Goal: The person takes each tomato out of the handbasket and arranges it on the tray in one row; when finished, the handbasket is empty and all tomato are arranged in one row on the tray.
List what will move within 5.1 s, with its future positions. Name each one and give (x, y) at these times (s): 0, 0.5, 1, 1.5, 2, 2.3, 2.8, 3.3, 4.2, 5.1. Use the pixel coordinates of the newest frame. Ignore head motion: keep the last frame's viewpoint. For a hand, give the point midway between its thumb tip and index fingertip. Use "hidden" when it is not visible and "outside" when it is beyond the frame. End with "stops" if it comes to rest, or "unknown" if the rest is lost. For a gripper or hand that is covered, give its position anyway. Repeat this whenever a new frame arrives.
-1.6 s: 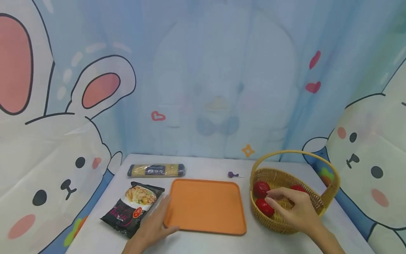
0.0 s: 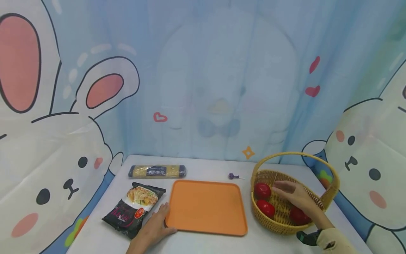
red tomato: (262, 191) (262, 191) (262, 191) (262, 189) (261, 189) (262, 189) (265, 188) (268, 188) (248, 196) (213, 202)
right hand: (283, 184) (281, 182) (274, 185) (267, 183) (265, 187) (267, 188) (270, 185) (273, 183) (253, 192) (218, 198)

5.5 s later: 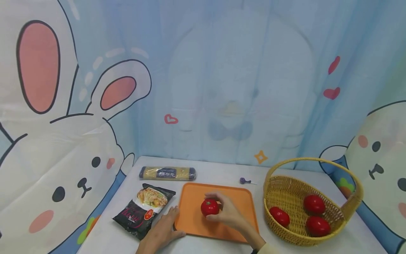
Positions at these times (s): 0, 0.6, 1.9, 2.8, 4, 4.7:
red tomato: (210, 207) (202, 206) (193, 204) (189, 204) stops
red tomato: (279, 217) (279, 217) (279, 217) (279, 217) hidden (281, 196)
right hand: (216, 202) (208, 202) (201, 200) (212, 203) unknown

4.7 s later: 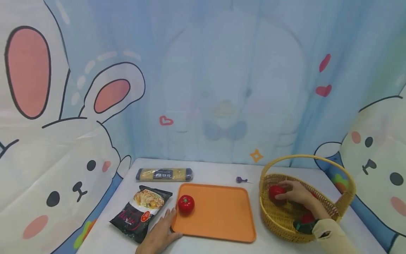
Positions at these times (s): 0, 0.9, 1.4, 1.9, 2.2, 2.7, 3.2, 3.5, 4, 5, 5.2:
red tomato: (277, 194) (277, 192) (277, 190) (279, 194) (280, 192) (280, 192) (261, 195) (250, 195) (229, 194) (207, 204) (207, 204)
right hand: (285, 188) (283, 190) (284, 185) (285, 187) (285, 184) (286, 183) (267, 190) (256, 191) (237, 192) (215, 203) (215, 203)

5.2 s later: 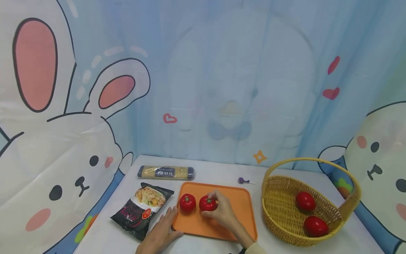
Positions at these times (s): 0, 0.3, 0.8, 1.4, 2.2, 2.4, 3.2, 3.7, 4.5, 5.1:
red tomato: (305, 201) (305, 201) (305, 201) (305, 201) (305, 201) (299, 200) (283, 197) (273, 194) (279, 194) (282, 196)
right hand: (216, 203) (215, 202) (214, 200) (215, 198) (260, 191) (281, 186) (291, 175) (278, 187) (286, 190) (289, 193)

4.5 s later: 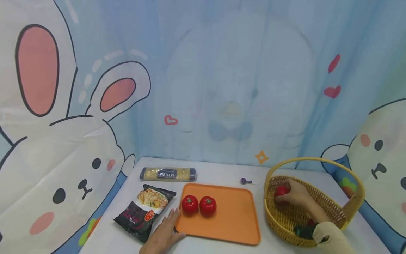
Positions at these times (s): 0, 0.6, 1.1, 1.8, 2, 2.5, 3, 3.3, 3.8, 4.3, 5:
red tomato: (282, 194) (285, 196) (286, 195) (287, 197) (286, 197) (285, 196) (285, 197) (285, 197) (285, 196) (288, 193) (267, 190)
right hand: (289, 190) (292, 193) (293, 194) (292, 195) (292, 195) (292, 194) (291, 194) (291, 194) (290, 193) (292, 189) (273, 185)

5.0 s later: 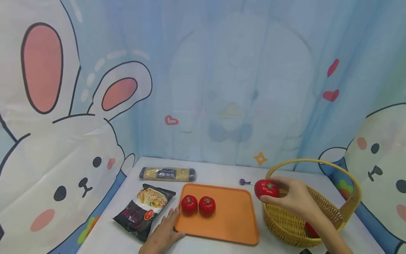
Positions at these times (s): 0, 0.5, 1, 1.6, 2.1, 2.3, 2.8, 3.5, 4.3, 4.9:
red tomato: (266, 190) (243, 194) (232, 200) (228, 204) stops
red tomato: (315, 229) (315, 229) (315, 229) (315, 229) (315, 229) (315, 229) (315, 229) (315, 229) (296, 204) (286, 191)
right hand: (272, 186) (250, 191) (240, 197) (236, 200) (236, 201) (235, 202) (235, 201) (270, 207) unknown

